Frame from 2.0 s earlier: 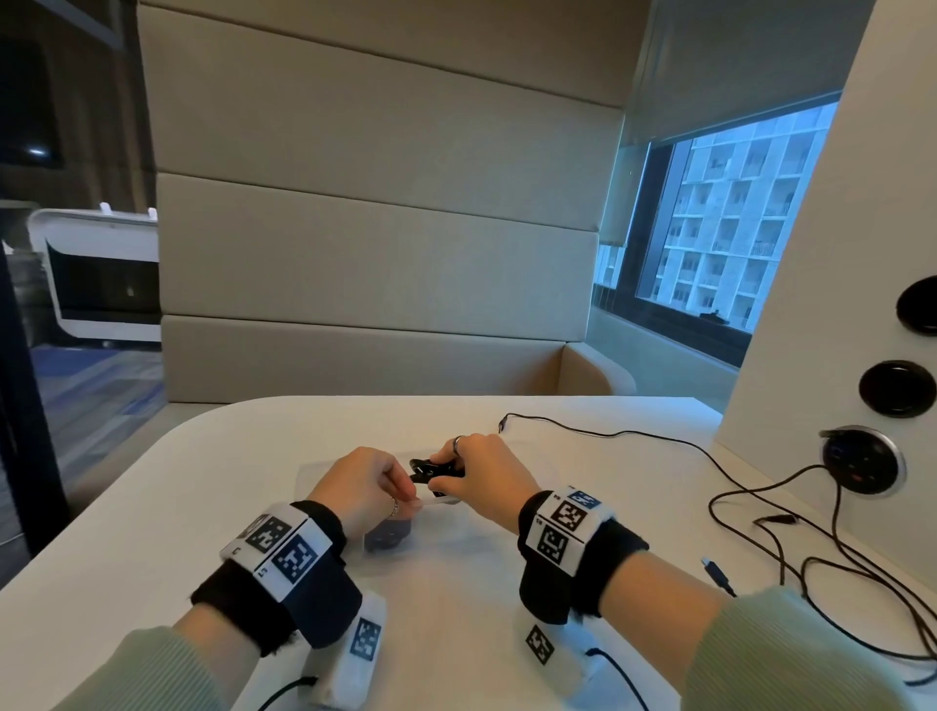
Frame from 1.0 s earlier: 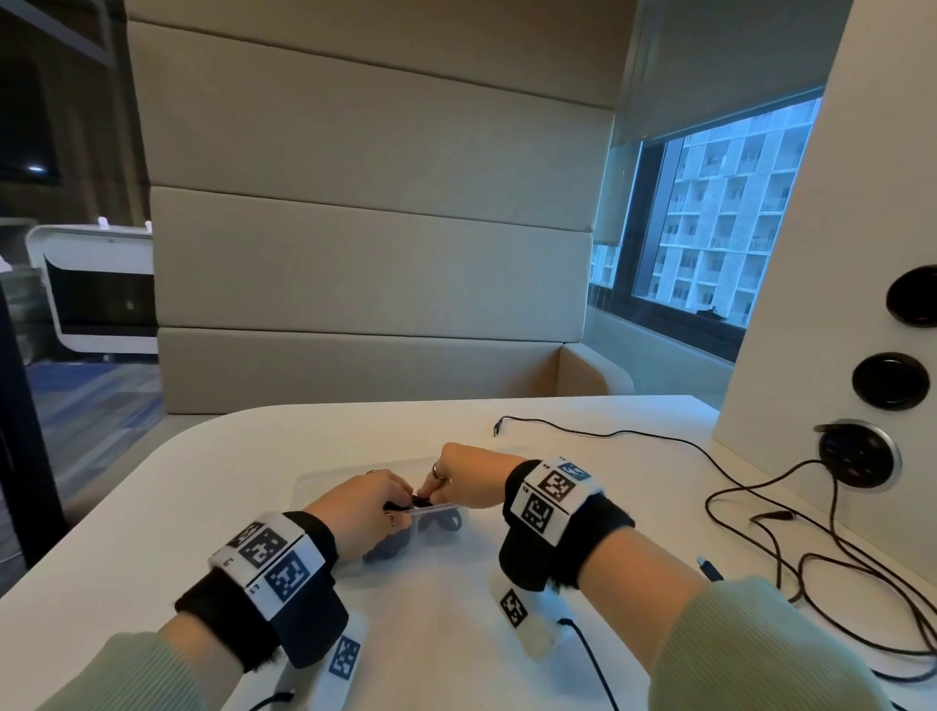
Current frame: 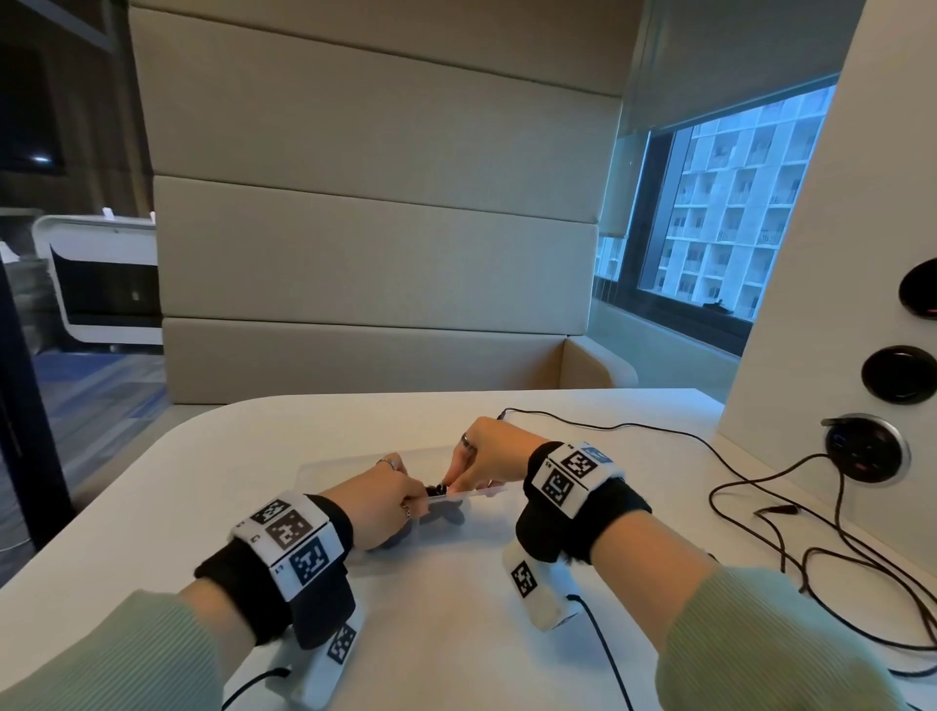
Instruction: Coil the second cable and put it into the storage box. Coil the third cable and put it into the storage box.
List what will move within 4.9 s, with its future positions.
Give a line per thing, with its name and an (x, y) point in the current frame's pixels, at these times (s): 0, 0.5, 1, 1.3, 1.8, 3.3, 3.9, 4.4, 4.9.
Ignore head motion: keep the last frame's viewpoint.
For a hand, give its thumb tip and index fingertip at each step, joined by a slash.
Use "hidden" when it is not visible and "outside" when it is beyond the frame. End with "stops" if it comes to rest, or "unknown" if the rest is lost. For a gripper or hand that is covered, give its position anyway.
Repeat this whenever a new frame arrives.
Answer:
black USB cable: (820, 575) (820, 575) (820, 575) (820, 575) (777, 633) (515, 446) (567, 399) (518, 495) (432, 388)
left hand: (413, 498)/(419, 518) (419, 499)/(429, 516) (422, 495)/(439, 514) (416, 490)/(436, 496) (463, 497)/(467, 475) (479, 384)/(530, 409) (515, 415)/(513, 501) (504, 477)/(467, 475) (278, 341)/(243, 392)
right hand: (448, 490)/(446, 487) (469, 478)/(443, 490) (492, 479)/(459, 488) (533, 449)/(499, 448) (742, 571)/(743, 562) (491, 418)/(484, 448) (588, 365)/(574, 368) (506, 474)/(512, 507) (765, 430)/(738, 392)

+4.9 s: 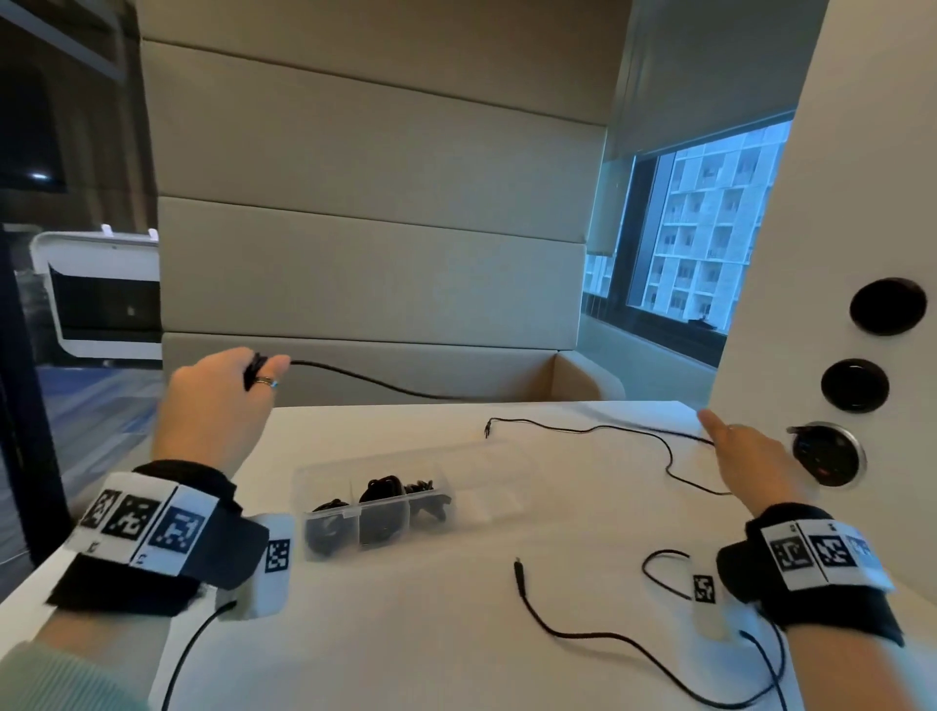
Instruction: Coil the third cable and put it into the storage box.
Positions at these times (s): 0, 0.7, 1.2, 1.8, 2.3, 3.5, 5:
black USB cable: (425, 394) (477, 425) (418, 393) (476, 442) (422, 389) (485, 469) (460, 445)
left hand: (287, 353)/(255, 400) (479, 387)/(489, 442) (420, 356)/(450, 352) (499, 487)/(512, 474) (449, 391)/(463, 358) (502, 439)/(497, 497) (446, 391)/(456, 421)
right hand: (729, 435)/(707, 402) (492, 398)/(482, 426) (427, 480)/(425, 510) (491, 397)/(497, 405) (445, 475)/(462, 502) (491, 408)/(469, 417) (522, 387)/(507, 383)

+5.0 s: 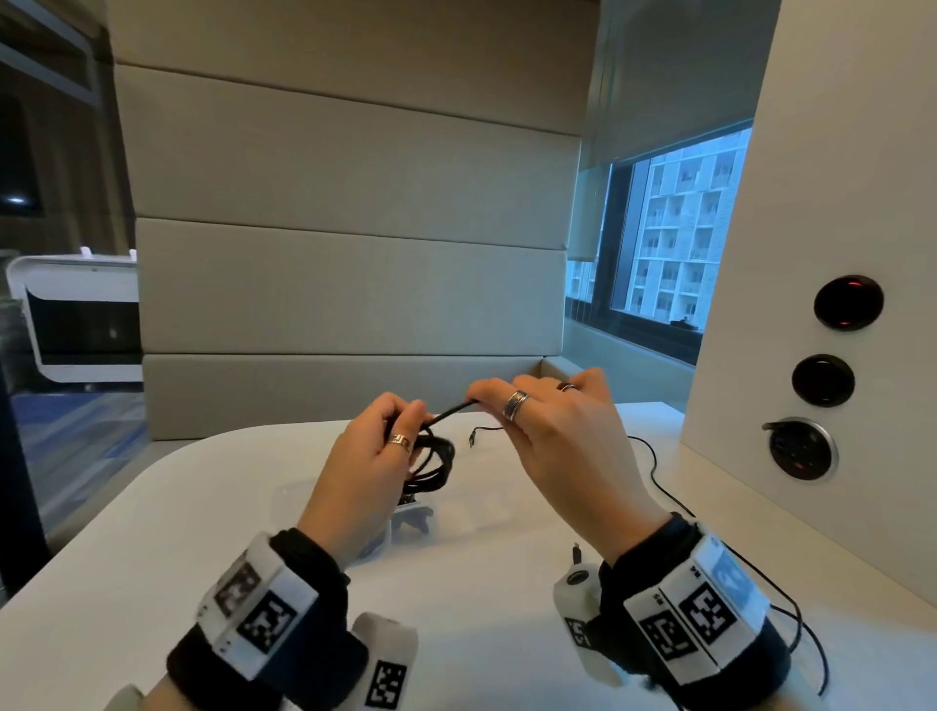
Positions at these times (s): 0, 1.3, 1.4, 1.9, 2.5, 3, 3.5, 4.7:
black USB cable: (426, 457) (416, 451) (407, 452) (427, 459) (434, 440) (437, 454) (407, 452) (437, 453)
left hand: (417, 404)/(428, 433) (385, 389)/(400, 416) (385, 391)/(406, 413) (405, 400)/(426, 427) (415, 385)/(410, 427) (425, 443)/(448, 409) (412, 405)/(415, 418) (423, 409)/(434, 413)
right hand: (491, 397)/(477, 393) (409, 478)/(422, 432) (418, 483)/(416, 456) (425, 458)/(413, 449) (435, 449)/(448, 439) (470, 411)/(493, 414) (461, 460)/(442, 440) (455, 410)/(424, 423)

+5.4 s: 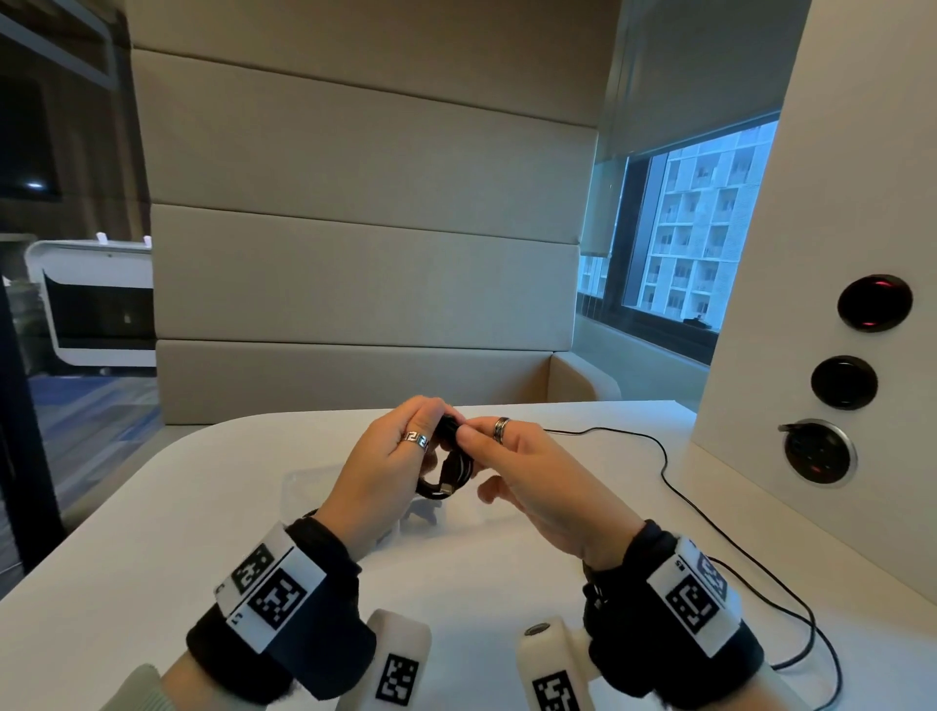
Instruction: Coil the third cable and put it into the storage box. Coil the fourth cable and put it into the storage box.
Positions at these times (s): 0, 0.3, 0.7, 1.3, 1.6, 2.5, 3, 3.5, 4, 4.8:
black USB cable: (445, 460) (441, 459) (442, 474) (441, 473) (444, 452) (458, 487) (457, 505) (461, 517) stops
long thin black cable: (687, 498) (687, 498) (687, 498) (687, 498) (687, 498) (687, 498) (687, 498) (687, 498) (687, 498) (676, 575)
left hand: (436, 401)/(463, 428) (456, 407)/(483, 438) (449, 403)/(488, 454) (428, 401)/(454, 489) (440, 381)/(492, 444) (413, 508)/(435, 511) (412, 506)/(432, 509) (412, 506)/(431, 512) (416, 506)/(430, 509) (416, 494)/(430, 489)
right hand: (455, 433)/(432, 440) (457, 433)/(439, 446) (454, 440)/(445, 430) (432, 458)/(420, 438) (449, 419)/(431, 420) (458, 470)/(455, 467) (458, 478)/(454, 479) (432, 499)/(452, 501) (442, 476)/(469, 511) (609, 592)/(621, 591)

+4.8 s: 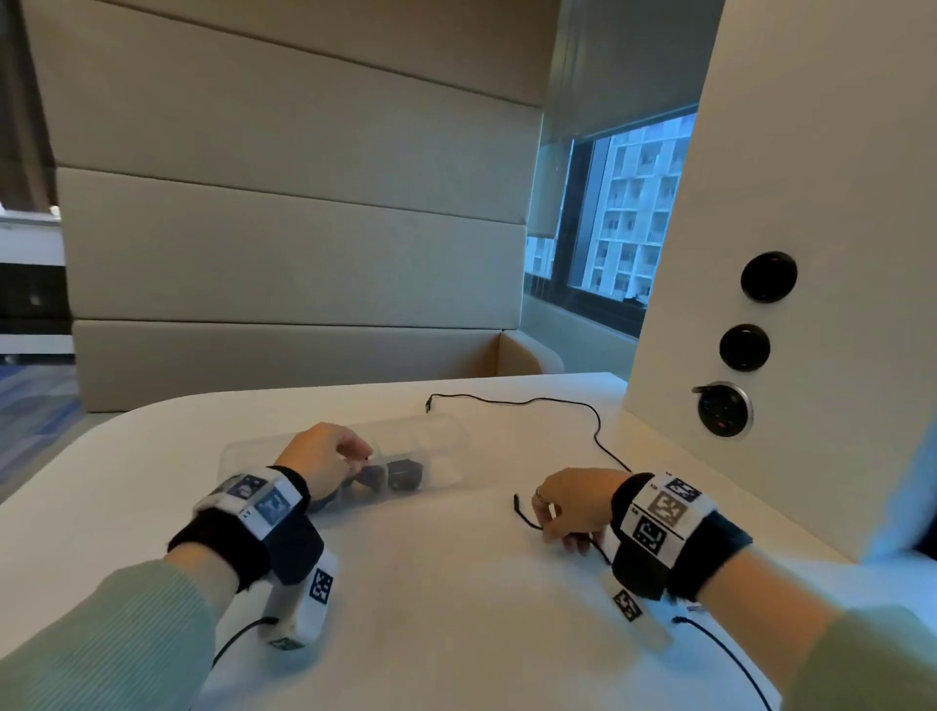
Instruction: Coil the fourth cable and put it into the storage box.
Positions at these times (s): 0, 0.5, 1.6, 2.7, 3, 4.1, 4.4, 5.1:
long thin black cable: (586, 506) (503, 353) (467, 402) (462, 469) (442, 429) (468, 413) (400, 384) (379, 355)
left hand: (361, 461)/(374, 456) (449, 370)/(454, 399) (463, 375)/(504, 407) (393, 381)/(422, 402) (391, 368)/(418, 391) (465, 395)/(487, 422) (398, 369)/(414, 380) (400, 365)/(418, 349)
right hand: (540, 537)/(551, 536) (519, 352)/(513, 368) (454, 401)/(452, 407) (458, 440)/(441, 389) (449, 454)/(477, 459) (482, 356)/(473, 365) (422, 412)/(425, 432) (405, 474)/(405, 509)

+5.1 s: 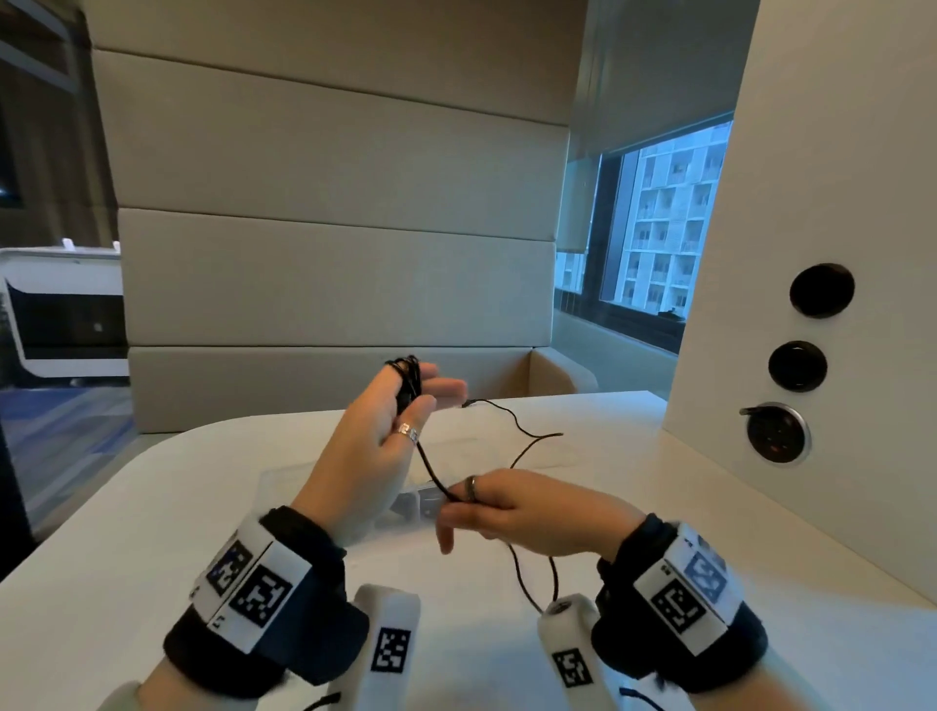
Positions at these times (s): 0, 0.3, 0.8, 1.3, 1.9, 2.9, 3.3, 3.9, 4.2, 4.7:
long thin black cable: (410, 396) (475, 465) (424, 400) (434, 394) (487, 449) (406, 388) (467, 451) (445, 447) (468, 472) (470, 443)
left hand: (431, 395)/(449, 379) (481, 437)/(500, 488) (446, 406)/(456, 410) (449, 394)/(479, 381) (501, 423)/(510, 461) (430, 398)/(443, 394) (486, 429)/(478, 456) (460, 412)/(454, 460) (484, 473)/(471, 481) (461, 419)/(473, 406)
right hand: (437, 509)/(437, 544) (497, 410)/(496, 419) (447, 501)/(455, 530) (465, 451)/(472, 482) (507, 402)/(500, 414) (432, 490)/(448, 522) (492, 394)/(490, 420) (452, 427)/(458, 400) (463, 435)/(452, 452) (469, 401)/(489, 444)

